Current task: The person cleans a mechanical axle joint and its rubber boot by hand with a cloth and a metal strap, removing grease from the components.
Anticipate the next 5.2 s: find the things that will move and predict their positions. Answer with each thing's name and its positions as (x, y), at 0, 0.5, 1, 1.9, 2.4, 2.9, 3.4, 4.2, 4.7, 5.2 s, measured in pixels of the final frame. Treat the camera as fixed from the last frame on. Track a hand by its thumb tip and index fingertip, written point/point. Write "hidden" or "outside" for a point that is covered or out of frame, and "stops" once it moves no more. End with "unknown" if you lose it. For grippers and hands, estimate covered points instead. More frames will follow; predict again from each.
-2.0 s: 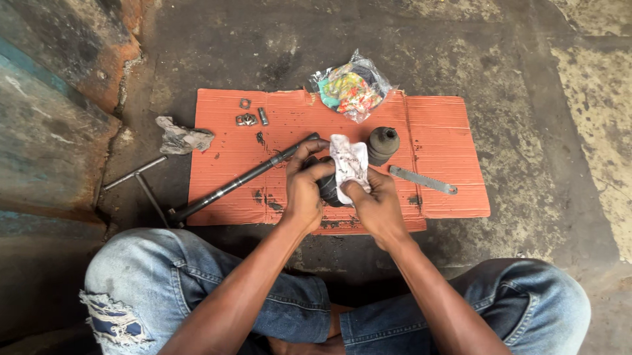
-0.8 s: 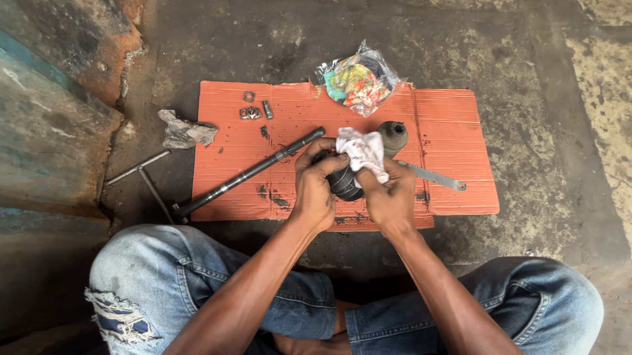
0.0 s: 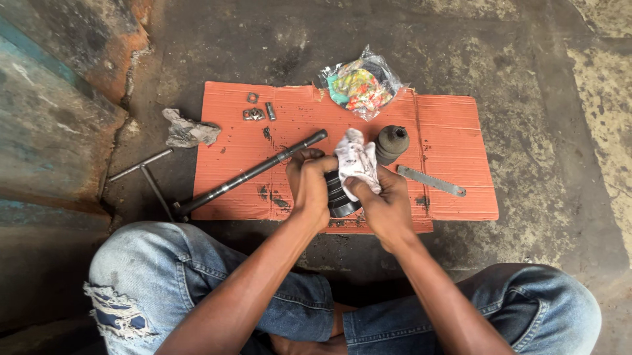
black ribbed rubber boot: (340, 193) (334, 186) (356, 194) (350, 205) (340, 185) (349, 192) (324, 177) (333, 207) (360, 188) (365, 218)
stained white cloth: (357, 162) (349, 163) (366, 154) (371, 167) (370, 163) (377, 163) (417, 139) (370, 189) (387, 180) (386, 236)
left hand: (333, 160)/(321, 152) (328, 161)/(328, 161) (352, 170)/(351, 167) (346, 186)/(360, 186) (345, 159)/(355, 149) (351, 171)/(355, 169) (311, 153)/(328, 156) (332, 124)/(349, 163) (353, 168)/(351, 178) (369, 212)/(371, 202)
right hand: (350, 181)/(345, 173) (346, 185)/(341, 180) (366, 170)/(355, 160) (365, 187)/(356, 177) (360, 184)/(354, 173) (366, 173)/(356, 169) (410, 151)/(400, 149) (363, 214)/(350, 182) (373, 172)/(372, 170) (386, 184)/(380, 174)

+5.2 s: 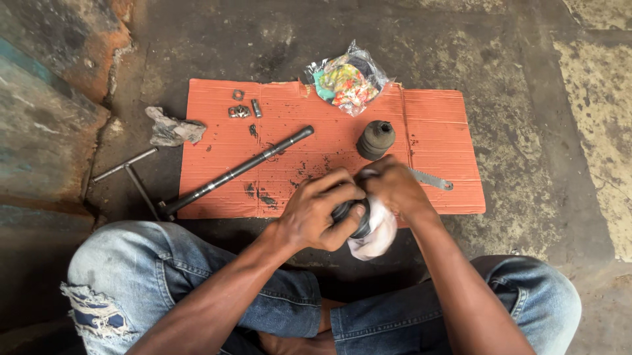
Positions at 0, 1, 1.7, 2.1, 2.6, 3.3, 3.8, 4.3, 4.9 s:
black ribbed rubber boot: (354, 214) (317, 171) (324, 186) (323, 191) (342, 199) (334, 189) (341, 192) (319, 201) (336, 201)
stained white cloth: (375, 232) (365, 205) (351, 187) (341, 194) (355, 226) (356, 205) (350, 222) (338, 208) (349, 216)
left hand: (357, 208)/(358, 198) (307, 149)/(313, 150) (323, 162)/(326, 172) (329, 165)/(341, 176) (347, 198)/(344, 189) (335, 161)/(335, 170) (338, 173)/(336, 172) (334, 177)/(343, 191) (338, 175)/(338, 173)
right hand: (375, 180)/(370, 170) (389, 158)/(373, 157) (343, 207)/(344, 169) (334, 217)/(329, 189) (363, 208)/(362, 195) (333, 209)/(340, 181) (351, 204)/(348, 187) (322, 227)/(327, 209) (345, 207)/(345, 197)

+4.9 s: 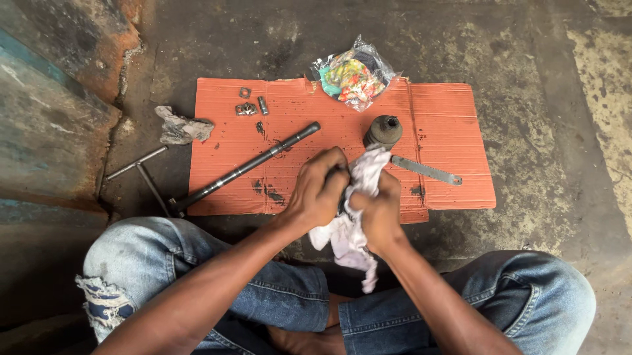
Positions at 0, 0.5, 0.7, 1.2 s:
black ribbed rubber boot: (343, 194) (316, 190) (318, 184) (328, 174)
stained white cloth: (355, 210) (348, 193) (360, 199) (382, 180)
left hand: (345, 169)/(345, 167) (330, 167)/(336, 184) (320, 161)/(334, 177) (316, 150)/(324, 167)
right hand: (351, 201)/(352, 190) (348, 216)/(339, 196) (372, 186)/(364, 162) (400, 179)/(384, 150)

